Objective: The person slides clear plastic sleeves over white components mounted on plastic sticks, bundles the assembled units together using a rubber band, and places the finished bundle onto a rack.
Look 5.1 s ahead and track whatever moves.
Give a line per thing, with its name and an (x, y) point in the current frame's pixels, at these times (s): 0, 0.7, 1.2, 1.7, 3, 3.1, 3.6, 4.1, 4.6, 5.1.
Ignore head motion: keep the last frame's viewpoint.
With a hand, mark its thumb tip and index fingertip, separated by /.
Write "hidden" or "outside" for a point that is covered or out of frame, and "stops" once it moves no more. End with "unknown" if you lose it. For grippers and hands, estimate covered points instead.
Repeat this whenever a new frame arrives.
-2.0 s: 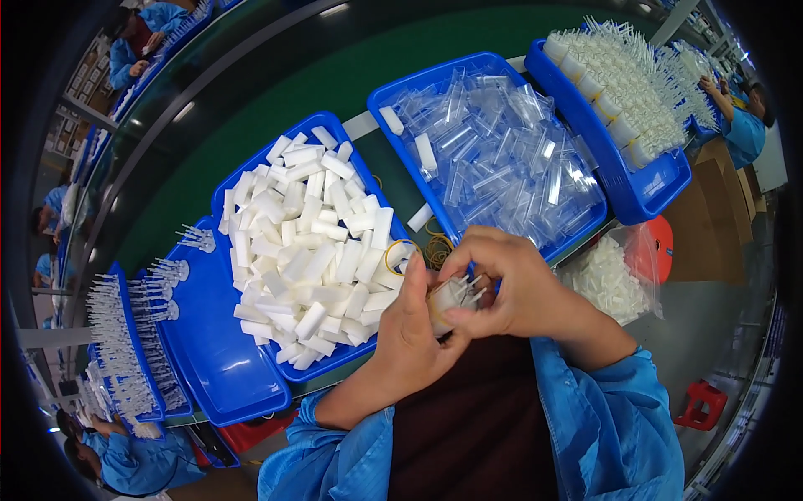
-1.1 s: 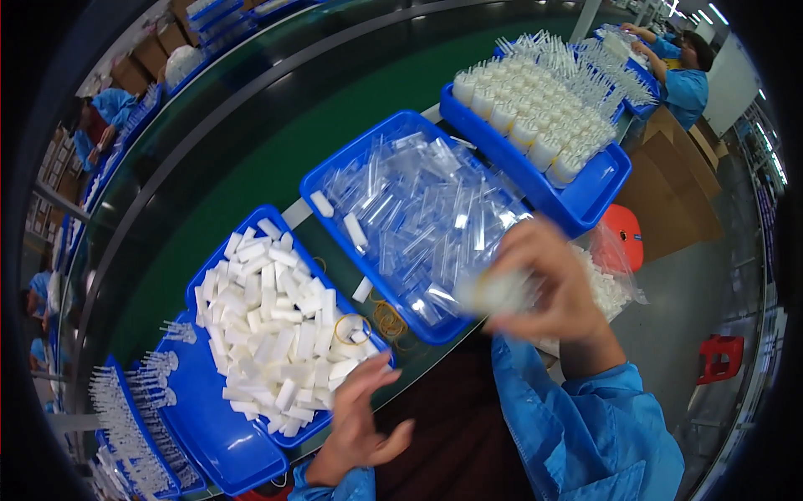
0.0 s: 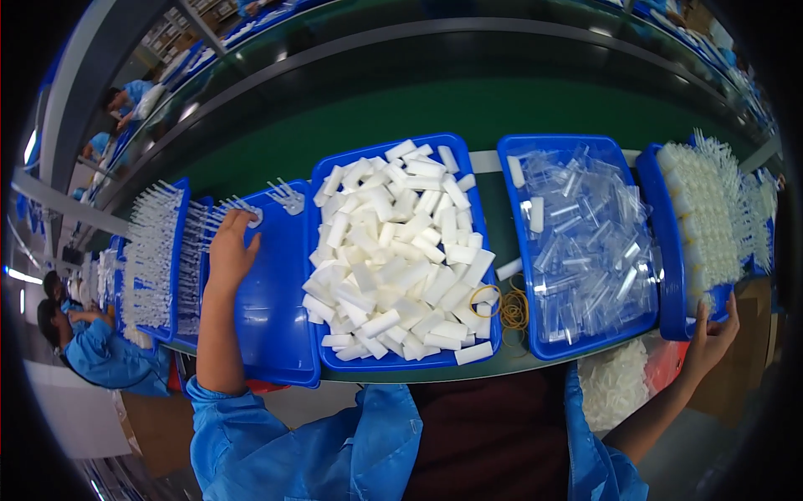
white plastic holder with sticks: (246, 213) (263, 264) (465, 352) (501, 357) (478, 372) (468, 377) (425, 343) (445, 350) (481, 362) (494, 363)
white rectangular component: (537, 214) (541, 207) (537, 231) (551, 303) (481, 383) (470, 390) (439, 336) (459, 345) (492, 361) (503, 364)
white rectangular component: hidden hidden hidden hidden hidden hidden hidden (473, 232) (513, 294) (522, 324)
left hand: (257, 238)/(256, 222) (255, 278)/(243, 263) (445, 377)/(442, 364) (474, 381)/(475, 369) (452, 391)/(450, 378) (441, 398)/(437, 385) (410, 364)/(396, 350) (431, 368)/(422, 362) (459, 379)/(455, 371) (470, 379)/(471, 372)
right hand: (708, 305)/(731, 295) (529, 216)/(547, 192) (538, 234)/(534, 201) (565, 295)/(540, 261) (489, 384)/(504, 373) (478, 392)/(491, 379) (447, 223)/(469, 217) (456, 251)/(457, 237) (516, 283)/(484, 259) (522, 329)/(520, 303)

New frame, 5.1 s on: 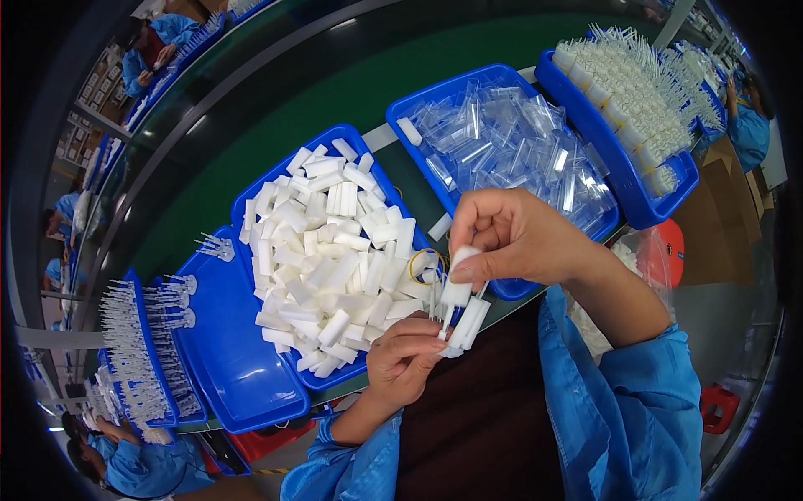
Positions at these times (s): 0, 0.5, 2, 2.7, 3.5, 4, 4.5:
white plastic holder with sticks: (454, 327) (453, 324) (439, 313) (444, 319) (411, 336) (368, 328) (402, 321)
white rectangular component: (469, 323) (471, 320) (456, 314) (466, 322) (435, 342) hidden hidden
white rectangular component: (460, 277) (453, 298) (443, 304) hidden hidden hidden hidden
white rectangular component: hidden hidden (427, 292) (439, 296) (401, 318) hidden hidden
left hand: (443, 351)/(439, 344) (440, 351)/(419, 329) (411, 332)/(400, 307) (424, 336)/(408, 312) (392, 358)/(377, 329) (373, 365)/(341, 350) (413, 350)/(408, 346)
right hand: (463, 281)/(450, 256) (462, 297)/(456, 276) (458, 341)/(443, 298) (455, 349)/(447, 321) (432, 375)/(409, 327) (331, 184)/(320, 164) (352, 222)/(334, 206)

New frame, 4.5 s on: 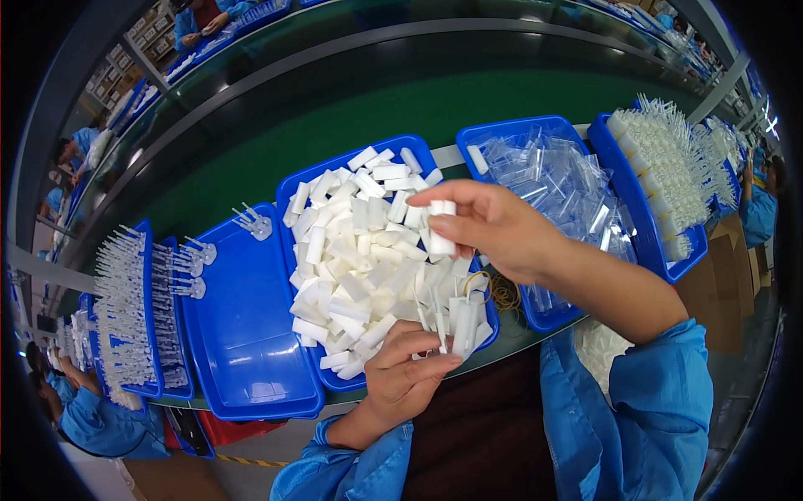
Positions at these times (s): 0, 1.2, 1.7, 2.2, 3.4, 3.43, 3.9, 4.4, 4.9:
white plastic holder with sticks: (452, 332) (479, 333) (448, 335) (443, 330) (480, 338) (479, 338) (452, 343) (446, 338) (483, 340)
white rectangular component: (442, 228) (484, 326) (452, 329) (454, 321) hidden hidden hidden hidden hidden
white rectangular component: (391, 172) (391, 172) (391, 172) (388, 182) (494, 314) (493, 316) (447, 338) (446, 332) (492, 334)
white rectangular component: hidden hidden hidden hidden (425, 189) (425, 189) (425, 189) (416, 184) (481, 256)
left hand: (453, 362)/(457, 356) (470, 354)/(455, 336) (455, 360)/(441, 351) (449, 354)/(446, 349) (477, 358)/(479, 351) (477, 357)/(477, 349) (461, 364)/(446, 355) (451, 370)/(434, 356) (479, 368)/(475, 358)
right hand: (430, 229)/(409, 210) (484, 326)/(488, 312) (403, 175)/(400, 157) (397, 196)/(383, 177) (491, 320)/(482, 303) (490, 325)/(481, 308) (461, 297)/(432, 264) (416, 205)/(419, 182) (482, 236)/(441, 230)

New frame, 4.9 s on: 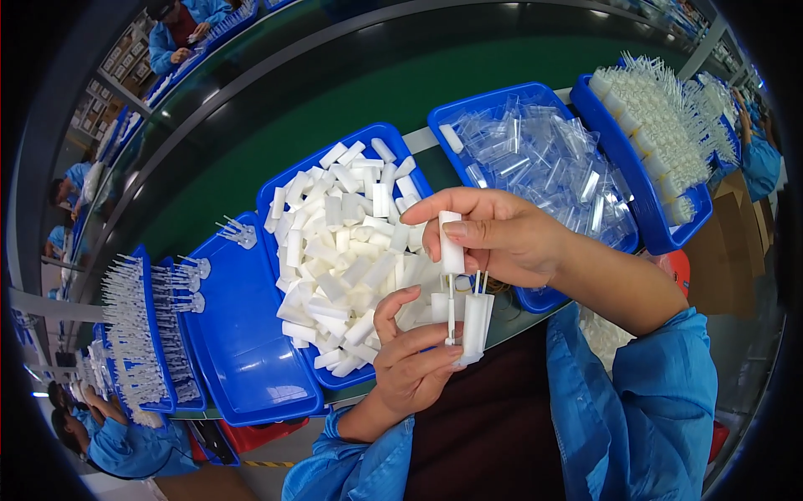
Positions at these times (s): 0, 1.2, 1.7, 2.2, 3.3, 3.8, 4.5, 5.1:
white plastic holder with sticks: (467, 331) (494, 336) (505, 331) (513, 322) (481, 312) (485, 303) (484, 307) (477, 303)
white rectangular component: (452, 243) (488, 322) (500, 327) hidden hidden hidden hidden hidden
clear plastic sleeve: hidden hidden hidden hidden hidden (564, 256) (524, 278) (513, 278)
left hand: (466, 359)/(459, 351) (491, 360)/(474, 353) (494, 361)/(478, 354) (512, 378)/(501, 325) (486, 325)/(483, 298) (492, 317)/(488, 289) (493, 317)/(489, 290) (482, 306)/(480, 293)
right hand: (447, 222)/(406, 221) (490, 323)/(487, 309) (520, 341)/(508, 314) (521, 356)/(519, 332) (530, 189)/(520, 163) (554, 276)/(549, 255) (518, 285)/(506, 241) (518, 278)/(501, 235)

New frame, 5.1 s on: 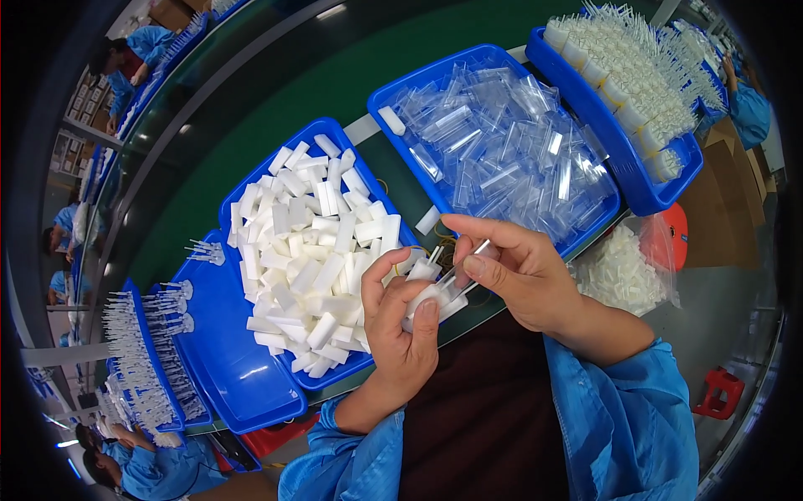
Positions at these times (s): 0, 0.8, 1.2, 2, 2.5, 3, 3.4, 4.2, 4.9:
white plastic holder with sticks: (430, 296) (421, 292) (422, 294) (420, 317) (434, 307) (427, 301) stops
clear plastic sleeve: (464, 267) (449, 280) (445, 286) (430, 327) (454, 323) (442, 310) hidden hidden hidden
clear plastic sleeve: hidden hidden hidden hidden hidden hidden hidden (504, 227) (455, 262)
left hand: (435, 298)/(433, 285) (415, 294)/(422, 284) (426, 296)/(424, 285) (435, 403)/(336, 312) (424, 330)/(422, 293) (414, 322)/(414, 299) (419, 319)/(418, 296) (439, 312)/(429, 293) (440, 314)/(426, 290)
right hand: (468, 268)/(447, 220) (465, 282)/(454, 252) (464, 283)/(452, 259) (440, 331)/(443, 306) (461, 334)/(454, 310) (464, 177)/(446, 153) (460, 122)/(438, 114) (477, 232)/(484, 204) (445, 273)/(434, 229)

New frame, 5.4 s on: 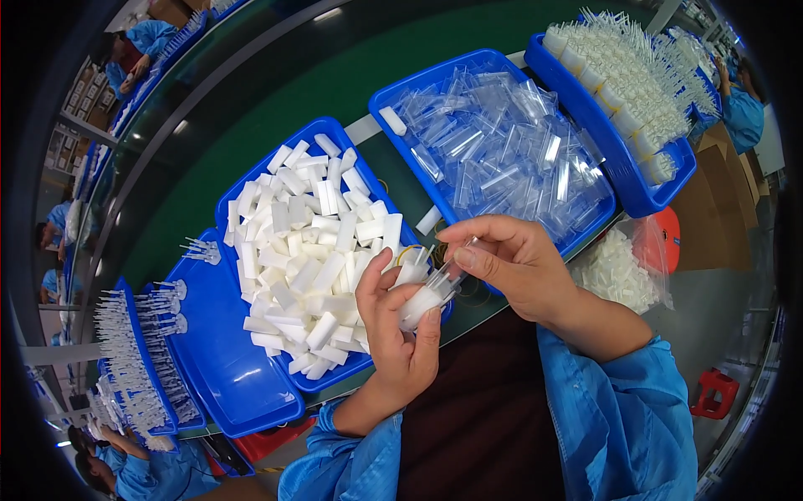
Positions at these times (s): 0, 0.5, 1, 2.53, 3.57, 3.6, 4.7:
white plastic holder with sticks: (423, 294) (422, 291) (421, 292) (424, 321) (427, 309) (426, 309) (420, 303)
clear plastic sleeve: (449, 272) (430, 291) (427, 297) hidden hidden hidden hidden
left hand: (435, 307)/(421, 284) (432, 303)/(418, 282) (424, 300)/(416, 285) (444, 387)/(370, 320) (422, 322)/(415, 300) (423, 322)/(415, 300) (432, 312)/(422, 290)
right hand: (460, 258)/(441, 236) (464, 263)/(450, 241) (464, 269)/(452, 248) (443, 342)/(436, 301) (471, 142)/(450, 130) (472, 142)/(451, 130) (472, 264)/(462, 237)

